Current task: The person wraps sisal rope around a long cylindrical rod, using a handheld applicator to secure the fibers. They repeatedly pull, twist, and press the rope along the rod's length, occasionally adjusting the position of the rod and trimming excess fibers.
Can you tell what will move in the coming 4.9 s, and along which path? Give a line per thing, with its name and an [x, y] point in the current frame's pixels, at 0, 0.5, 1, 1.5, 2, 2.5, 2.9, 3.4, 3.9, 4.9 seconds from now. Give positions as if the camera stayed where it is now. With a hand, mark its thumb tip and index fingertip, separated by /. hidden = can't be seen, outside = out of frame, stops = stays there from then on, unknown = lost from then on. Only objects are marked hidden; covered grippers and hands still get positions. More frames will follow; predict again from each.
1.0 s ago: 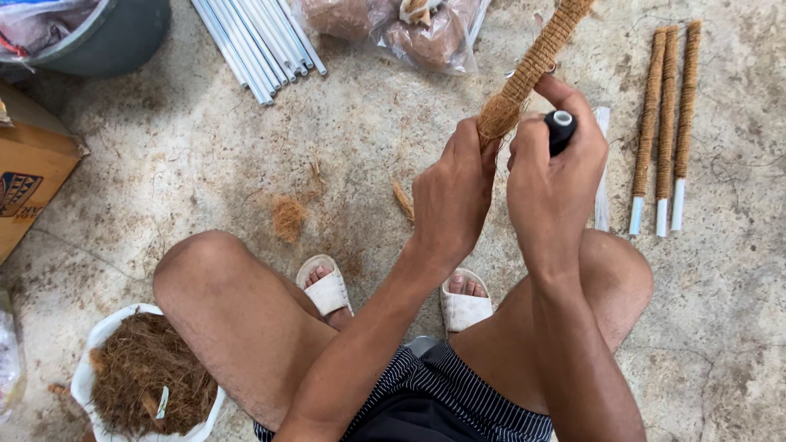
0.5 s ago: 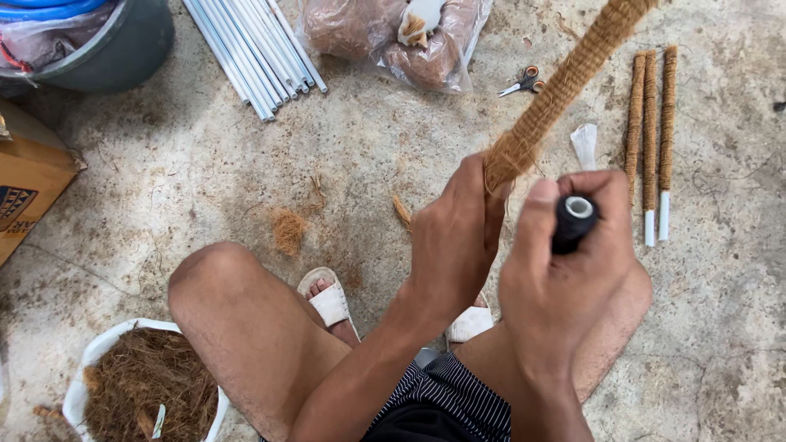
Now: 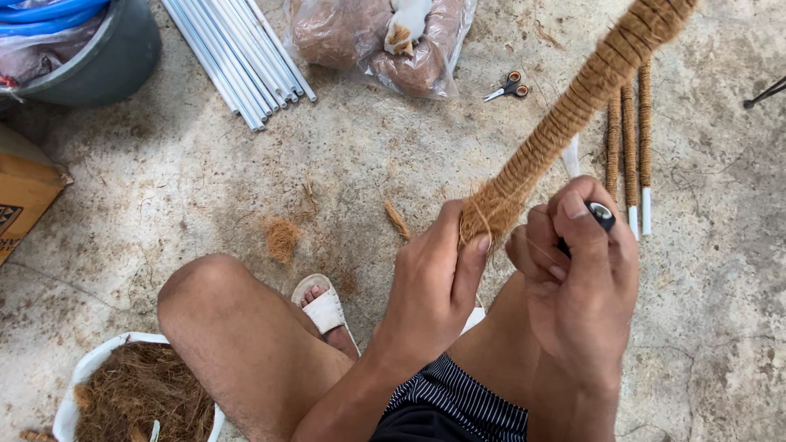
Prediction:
long rod wrapped in brown fiber: [516, 182] [576, 288] [575, 375] [593, 352] [532, 349] [497, 360] [508, 364] [533, 319] [546, 235] [550, 327]
black thread spool: [592, 223] [533, 225] [509, 340] [482, 347] [433, 312] [377, 292] [433, 238] [533, 214] [510, 229] [547, 275]
left hand: [487, 232]/[479, 211] [510, 325]/[500, 303] [491, 395]/[476, 382] [469, 387]/[463, 395] [430, 377]/[463, 351] [403, 398]/[438, 366] [418, 393]/[462, 362] [438, 354]/[482, 329] [482, 290]/[500, 274] [447, 363]/[481, 324]
right hand: [573, 200]/[562, 230] [513, 242]/[530, 258] [501, 389]/[519, 375] [484, 409]/[468, 378] [444, 350]/[427, 346] [387, 309]/[370, 306] [447, 246]/[429, 238] [523, 203]/[509, 197] [494, 238]/[489, 229] [475, 290]/[487, 318]

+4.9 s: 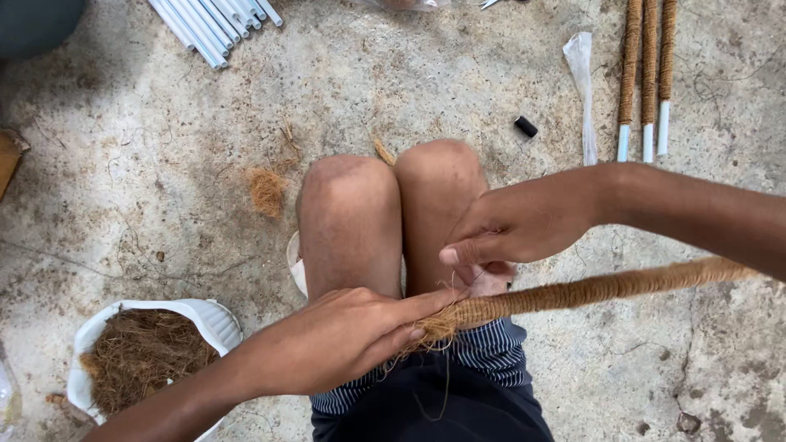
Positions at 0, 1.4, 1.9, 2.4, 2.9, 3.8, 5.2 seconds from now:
long rod wrapped in brown fiber: [528, 301] [311, 362] [278, 187] [309, 126] [336, 129] [299, 126] [482, 334]
left hand: [417, 342]/[456, 297] outside/[213, 351] [98, 351]/[173, 246] [237, 248]/[258, 175] [262, 233]/[287, 161] [293, 217]/[255, 142] [384, 360]/[431, 314]
right hand: [447, 265]/[462, 291] [508, 261]/[467, 278] [490, 356]/[453, 345] [407, 168]/[403, 144] [375, 213]/[386, 268] [324, 199]/[318, 196] [404, 291]/[410, 291]

